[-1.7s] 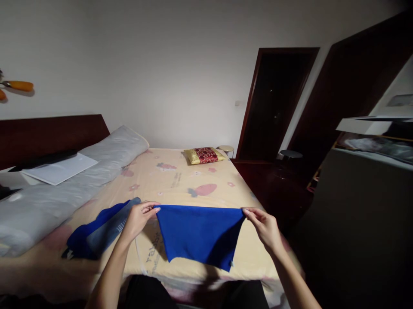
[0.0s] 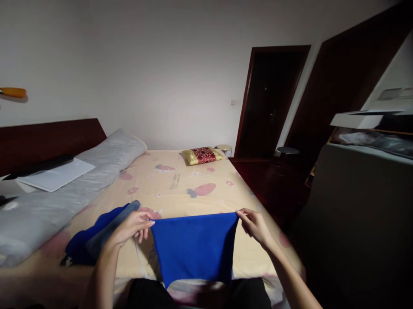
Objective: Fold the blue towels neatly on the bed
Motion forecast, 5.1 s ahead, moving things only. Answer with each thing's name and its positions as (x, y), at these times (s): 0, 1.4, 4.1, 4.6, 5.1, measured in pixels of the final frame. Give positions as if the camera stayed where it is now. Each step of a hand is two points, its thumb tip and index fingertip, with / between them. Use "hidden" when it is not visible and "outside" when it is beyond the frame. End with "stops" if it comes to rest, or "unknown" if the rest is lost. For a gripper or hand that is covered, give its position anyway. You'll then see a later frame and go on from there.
blue towel: (195, 248) (196, 232) (196, 228) stops
left hand: (157, 221)/(154, 223) (172, 265)/(170, 261) (182, 241)/(185, 230) (193, 219)/(196, 210) (181, 211)/(178, 204)
right hand: (236, 209)/(239, 221) (226, 254)/(227, 258) unknown

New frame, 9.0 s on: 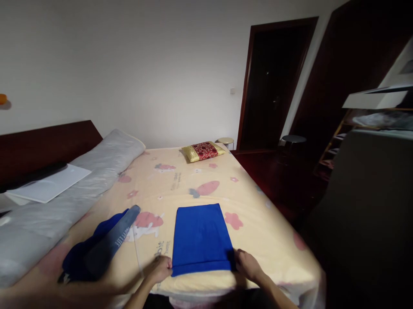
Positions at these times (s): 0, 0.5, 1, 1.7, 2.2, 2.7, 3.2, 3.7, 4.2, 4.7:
right hand: (240, 264)/(233, 258) (211, 283)/(201, 264) (195, 287)/(189, 275) (235, 275)/(225, 261) (233, 265)/(230, 267) (239, 272)/(232, 267) (222, 285)/(208, 270) (229, 283)/(219, 258) (227, 290)/(217, 260) (225, 283)/(214, 270)

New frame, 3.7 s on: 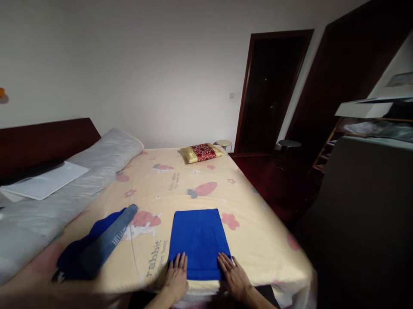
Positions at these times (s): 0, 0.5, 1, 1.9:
left hand: (182, 283)/(187, 257) (179, 288)/(191, 258) (183, 282)/(194, 262) (173, 265)/(175, 265)
right hand: (225, 282)/(216, 258) (223, 289)/(214, 260) (221, 282)/(211, 269) (227, 260)/(228, 262)

